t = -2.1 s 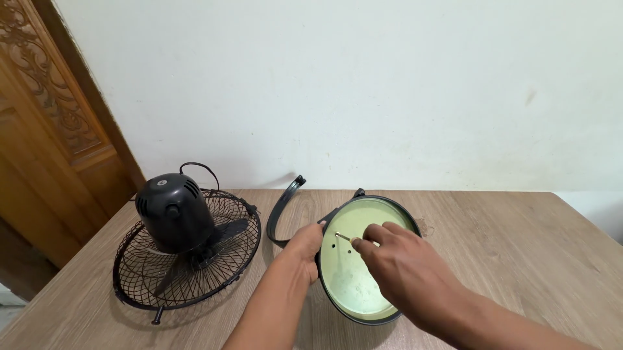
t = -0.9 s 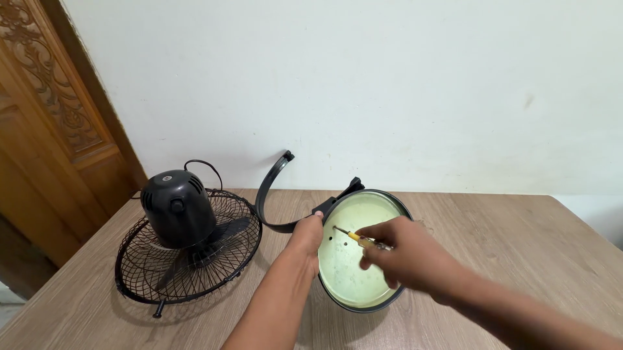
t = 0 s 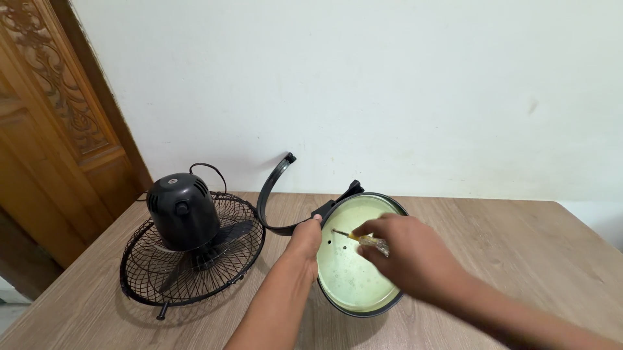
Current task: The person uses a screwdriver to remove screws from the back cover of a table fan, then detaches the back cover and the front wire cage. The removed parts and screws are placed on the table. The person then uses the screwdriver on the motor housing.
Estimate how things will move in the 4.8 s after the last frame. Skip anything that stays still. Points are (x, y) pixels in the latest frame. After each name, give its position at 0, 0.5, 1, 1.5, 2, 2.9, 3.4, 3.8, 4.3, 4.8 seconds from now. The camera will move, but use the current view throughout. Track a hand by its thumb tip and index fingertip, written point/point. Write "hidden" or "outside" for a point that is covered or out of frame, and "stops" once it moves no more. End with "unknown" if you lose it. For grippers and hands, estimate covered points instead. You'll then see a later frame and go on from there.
screwdriver with yellow and red handle: (368, 242) (366, 240) (363, 242) (379, 254) (367, 247) (374, 256) (374, 259) (359, 239) (369, 246) (374, 261)
right hand: (370, 243)/(374, 238) (370, 250)/(365, 237) (366, 238)/(367, 248) (366, 236)/(350, 254) (362, 251)/(367, 245) (362, 242)/(361, 255) (359, 239)/(346, 258) (362, 244)/(366, 243) (363, 240)/(369, 244) (365, 243)/(359, 256)

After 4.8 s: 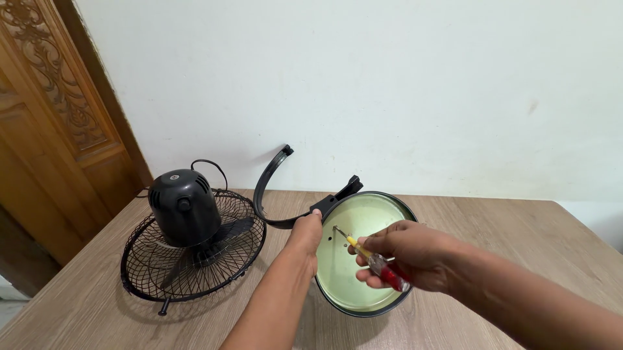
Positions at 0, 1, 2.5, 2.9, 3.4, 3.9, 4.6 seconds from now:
screwdriver with yellow and red handle: (373, 260) (423, 195) (436, 250) (430, 250) (400, 211) (375, 230) (439, 277)
round green base plate with black rim: (366, 254) (365, 234) (372, 283) (368, 287) (377, 274) (379, 280) (324, 246)
curved black fan stand arm: (259, 209) (278, 191) (282, 242) (280, 237) stops
small metal screw: (334, 227) (343, 212) (355, 234) (347, 240) (352, 228) (383, 254) (413, 279)
left hand: (317, 209)/(335, 219) (334, 194)/(335, 210) (313, 273)/(311, 274) (324, 214)/(335, 239) (348, 215)/(358, 232) (357, 222)/(367, 233) (300, 212)/(302, 212)
right hand: (365, 242)/(358, 255) (395, 197)/(399, 201) (405, 244)/(420, 256) (398, 248)/(415, 259) (374, 222)/(378, 217) (367, 237)/(368, 226) (416, 278)/(419, 281)

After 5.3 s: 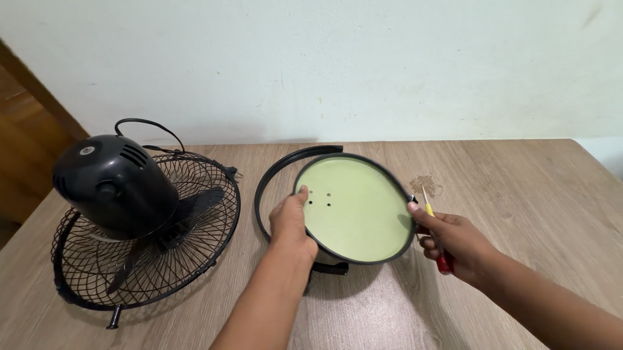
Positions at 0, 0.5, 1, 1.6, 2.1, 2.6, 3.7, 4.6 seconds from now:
screwdriver with yellow and red handle: (433, 224) (422, 192) (389, 208) (392, 206) (379, 186) (373, 187) (381, 188) (357, 194)
round green base plate with black rim: (355, 208) (361, 189) (335, 188) stops
curved black fan stand arm: (259, 209) (266, 204) (260, 207) (247, 113) (253, 106) (271, 109) (279, 111) (295, 121)
left hand: (304, 186)/(311, 188) (294, 223)/(260, 221) (281, 247)/(280, 258) (301, 161)/(292, 167) (300, 160)/(283, 155) (306, 160)/(290, 152) (308, 169)/(296, 161) (276, 181)/(279, 186)
right hand: (414, 208)/(415, 227) (405, 188)/(406, 196) (373, 199)/(372, 207) (377, 193)/(369, 200) (368, 170)/(358, 179) (361, 174)/(351, 184) (366, 180)/(367, 194) (346, 191)/(343, 186)

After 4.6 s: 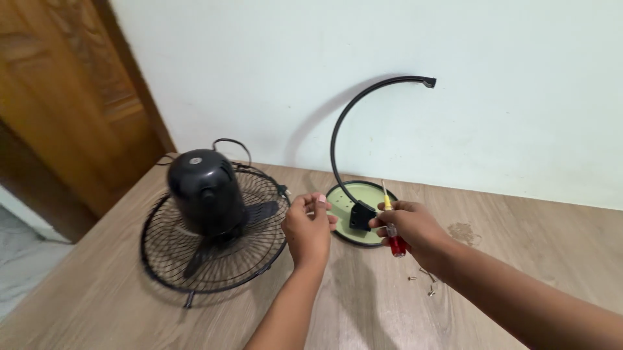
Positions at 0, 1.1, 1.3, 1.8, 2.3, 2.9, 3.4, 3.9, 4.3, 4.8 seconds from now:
screwdriver with yellow and red handle: (391, 221) (248, 196) (239, 193) (258, 200) (369, 253) (468, 271) (486, 286) outside outside outside
black fan motor with blades and rear cage: (212, 212) (220, 222) (208, 218) (218, 230) (301, 283) (361, 295) (369, 298) (372, 303) (371, 295) (358, 297)
front wire grille with Sony badge: (218, 241) (222, 252) (211, 250) (214, 259) (290, 319) (355, 332) (363, 341) (365, 343) (362, 331) (354, 334)
left hand: (322, 196)/(323, 201) (197, 220)/(208, 176) (199, 240)/(204, 177) (230, 254)/(200, 187) (326, 310)/(263, 235) (396, 328)/(318, 255) (411, 326)/(326, 237) (317, 296)/(281, 254) (276, 276)/(274, 278) (287, 283)/(283, 287)
right hand: (383, 216)/(379, 212) (236, 196)/(251, 179) (232, 185)/(242, 178) (253, 191)/(250, 187) (348, 232)/(333, 224) (432, 254)/(420, 253) (449, 268)/(460, 285) (480, 348)/(494, 339) (459, 349)/(471, 295) outside/(418, 298)

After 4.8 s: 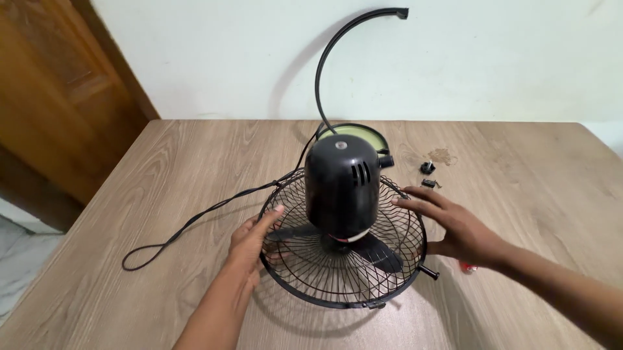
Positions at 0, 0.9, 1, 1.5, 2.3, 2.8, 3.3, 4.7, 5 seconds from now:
black fan motor with blades and rear cage: (342, 212) (344, 188) (346, 192) (347, 198) (352, 200) (352, 201) (342, 199) (326, 198) (308, 184)
front wire grille with Sony badge: (342, 241) (367, 190) (368, 190) (378, 196) (379, 202) (380, 199) (359, 192) (329, 188) (302, 162)
left hand: (279, 208)/(276, 216) (240, 173)/(289, 239) (244, 170)/(291, 226) (271, 142)/(296, 144) (312, 70)/(338, 117) (282, 86)/(295, 115) (311, 126)/(300, 142) (263, 144)/(267, 156) (235, 160)/(245, 175)
right hand: (414, 258)/(390, 200) (403, 101)/(388, 139) (404, 114)/(391, 151) (411, 122)/(398, 161) (410, 124)/(397, 161) (410, 125)/(396, 163) (417, 109)/(393, 151) (406, 110)/(385, 126) (413, 130)/(393, 143)

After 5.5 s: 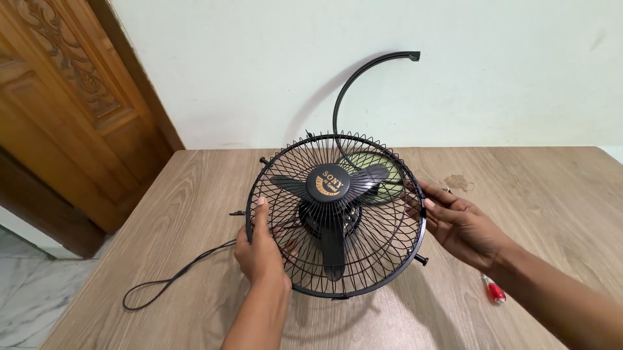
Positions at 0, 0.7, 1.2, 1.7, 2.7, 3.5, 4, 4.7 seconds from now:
front wire grille with Sony badge: (328, 183) (326, 180) (327, 171) (328, 163) (332, 169) (332, 165) (333, 165) (324, 93)
left hand: (263, 198)/(272, 216) (263, 199)/(261, 223) (266, 195)/(269, 222) (268, 196)/(241, 243) (273, 188)/(274, 202) (274, 190)/(250, 220) (267, 171)/(260, 196) (241, 107)/(248, 115)
right hand: (427, 201)/(413, 184) (433, 183)/(411, 190) (426, 164)/(406, 176) (405, 190)/(397, 200) (416, 226)/(414, 197) (437, 199)/(424, 190) (422, 185)/(417, 188) (444, 103)/(437, 90)

